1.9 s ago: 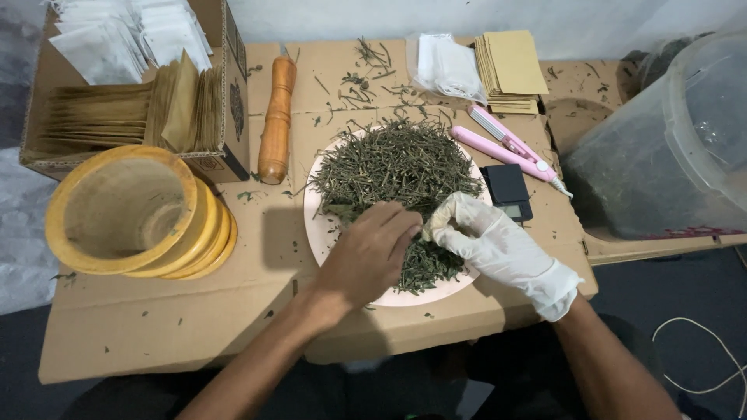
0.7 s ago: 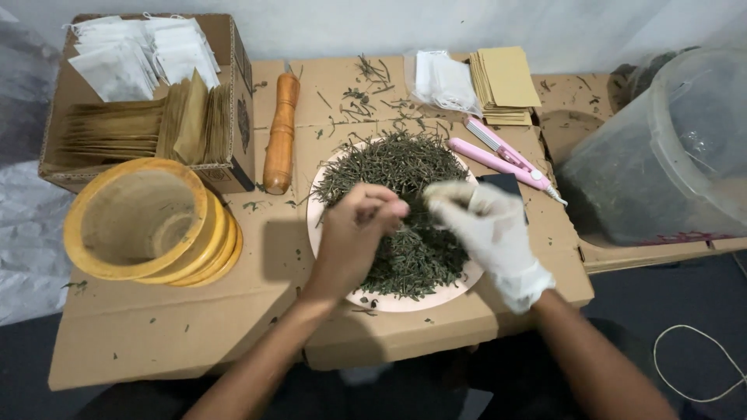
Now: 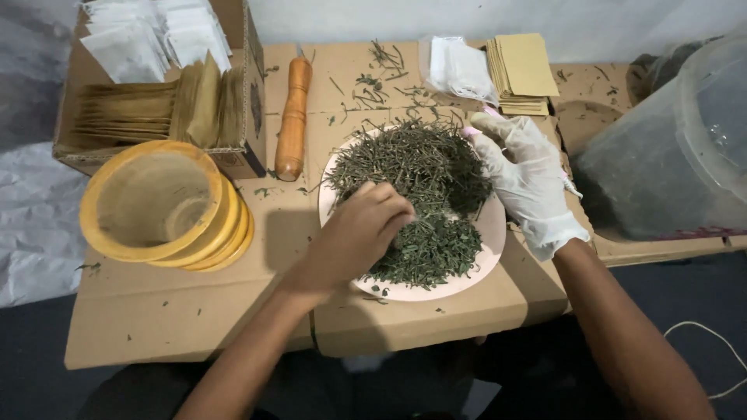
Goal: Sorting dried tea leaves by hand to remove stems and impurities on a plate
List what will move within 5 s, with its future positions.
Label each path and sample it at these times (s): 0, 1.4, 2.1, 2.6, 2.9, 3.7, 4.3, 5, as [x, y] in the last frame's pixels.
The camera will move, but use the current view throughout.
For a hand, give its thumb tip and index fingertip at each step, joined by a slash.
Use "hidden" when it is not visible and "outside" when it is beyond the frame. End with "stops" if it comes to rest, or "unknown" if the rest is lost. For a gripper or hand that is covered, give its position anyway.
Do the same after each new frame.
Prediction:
yellow wooden mortar: [166, 208] [166, 208] [166, 208] [166, 208] [166, 208] [166, 208] [166, 208] [192, 203]
left hand: [407, 223]/[409, 222] [421, 219]/[424, 213] [430, 239]/[428, 236] [408, 253]/[405, 246] [414, 240]/[408, 234] [416, 240]/[419, 239] [431, 251]/[426, 231] [258, 211]/[274, 179]
right hand: [471, 132]/[477, 115] [447, 214]/[440, 227] [454, 162]/[455, 154] [430, 247]/[433, 234] [435, 239]/[440, 236] [470, 215]/[462, 204] [453, 232]/[448, 219] [451, 217]/[441, 205]

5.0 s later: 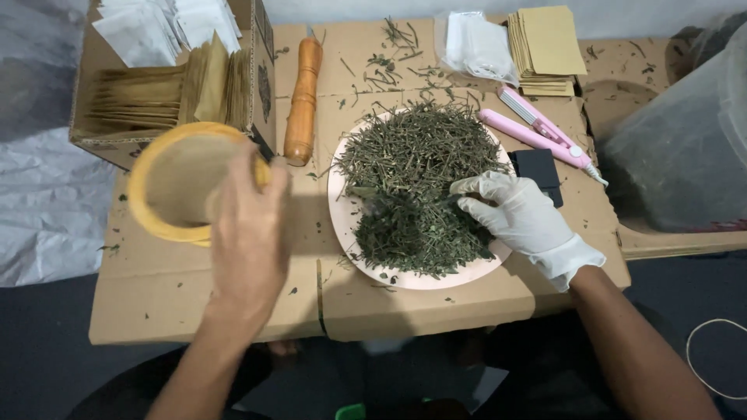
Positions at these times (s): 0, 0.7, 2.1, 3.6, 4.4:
yellow wooden mortar: [198, 187] [258, 184] stops
left hand: [264, 195]/[279, 164] [459, 227]/[443, 196] [441, 239]/[438, 223] [427, 179]/[431, 186] [442, 192]/[441, 203]
right hand: [462, 204]/[453, 191] [462, 196]/[463, 181] [460, 232]/[462, 226] [453, 187]/[453, 172] [454, 205]/[457, 194]

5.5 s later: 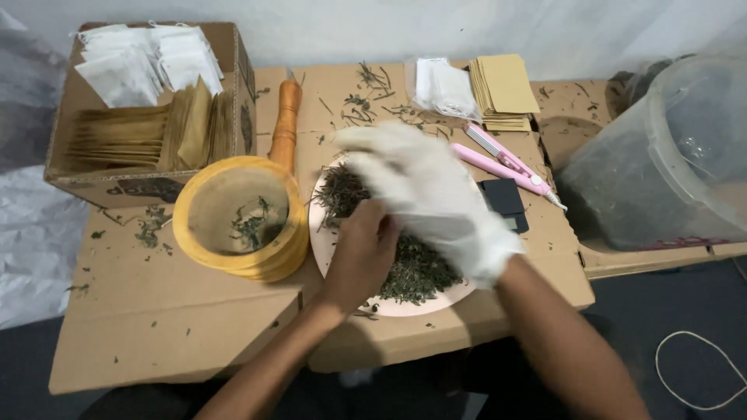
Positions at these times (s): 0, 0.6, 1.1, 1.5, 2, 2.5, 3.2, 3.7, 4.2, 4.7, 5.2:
left hand: [400, 218]/[402, 231] [408, 212]/[408, 218] [410, 217]/[408, 226] [411, 221]/[411, 237] [389, 207]/[401, 217] [391, 205]/[408, 209] [400, 165]/[407, 169] [414, 203]/[419, 205] [441, 256]/[442, 243] [439, 245]/[438, 248] [445, 252]/[440, 252]
right hand: [355, 157]/[333, 138] [408, 235]/[404, 220] [416, 234]/[414, 225] [425, 221]/[422, 213] [325, 191]/[312, 181] [408, 182]/[390, 165] [446, 211]/[448, 196] [453, 269]/[455, 255] [454, 252]/[456, 249] [452, 249]/[454, 238] [452, 250]/[453, 239]

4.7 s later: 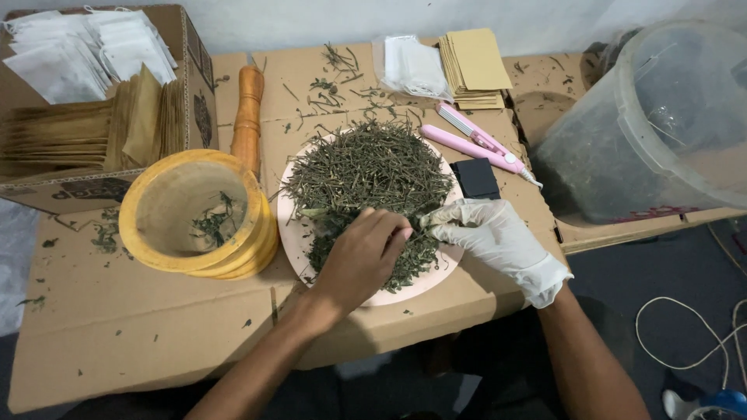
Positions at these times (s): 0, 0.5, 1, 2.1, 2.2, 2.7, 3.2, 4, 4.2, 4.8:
left hand: [409, 232]/[409, 235] [415, 239]/[412, 238] [416, 241]/[412, 230] [411, 237]/[407, 240] [404, 232]/[401, 241] [386, 220]/[383, 231] [387, 209]/[392, 217] [397, 247]/[401, 241] [397, 246]/[400, 246] [399, 240]/[396, 241]
right hand: [424, 236]/[426, 223] [424, 237]/[425, 225] [420, 226]/[425, 214] [429, 209]/[436, 198] [423, 199]/[432, 187] [196, 205]/[189, 179] [383, 216]/[384, 203] [435, 224]/[431, 211] [424, 239]/[424, 234] [425, 235]/[422, 236]

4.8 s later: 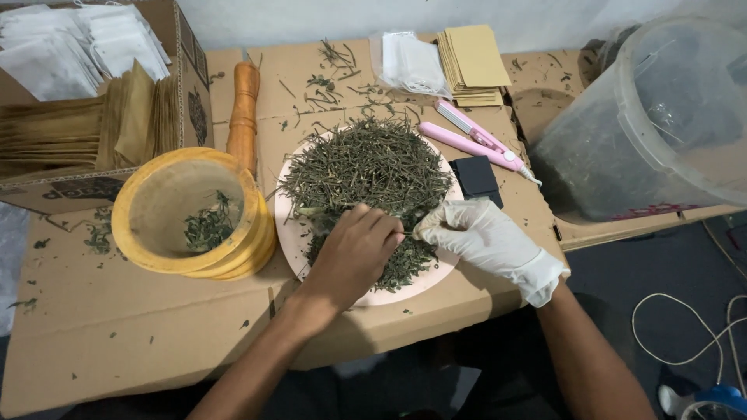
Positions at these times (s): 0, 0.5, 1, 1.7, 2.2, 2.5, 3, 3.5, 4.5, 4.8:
left hand: [398, 239]/[395, 239] [396, 238]/[390, 238] [390, 242]/[384, 241] [387, 238]/[383, 238] [402, 244]/[395, 239] [401, 239]/[396, 236] [399, 233]/[391, 234] [390, 192]/[383, 203] [398, 242]/[396, 232] [404, 240]/[405, 234]
right hand: [425, 234]/[421, 234] [439, 193]/[439, 188] [424, 223]/[419, 216] [417, 234]/[417, 227] [421, 233]/[423, 227] [419, 234]/[420, 230] [409, 233]/[406, 225] [436, 202]/[438, 195] [418, 243]/[417, 238] [415, 245]/[417, 239]

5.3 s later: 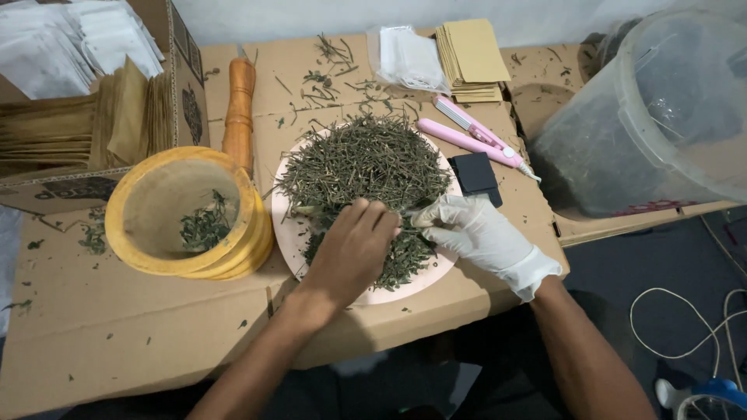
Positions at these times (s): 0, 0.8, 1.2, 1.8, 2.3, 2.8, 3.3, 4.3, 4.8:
left hand: [399, 231]/[393, 231] [401, 234]/[391, 230] [401, 229]/[393, 226] [400, 236]/[393, 228] [393, 241]/[385, 237] [397, 241]/[387, 237] [405, 237]/[395, 238] [422, 236]/[415, 233] [416, 227]/[406, 227]
right hand: [421, 240]/[417, 228] [431, 224]/[431, 221] [436, 197]/[436, 192] [435, 216]/[429, 206] [418, 240]/[406, 232] [426, 229]/[425, 223] [426, 223]/[429, 205] [410, 223]/[413, 212] [410, 221]/[413, 205]

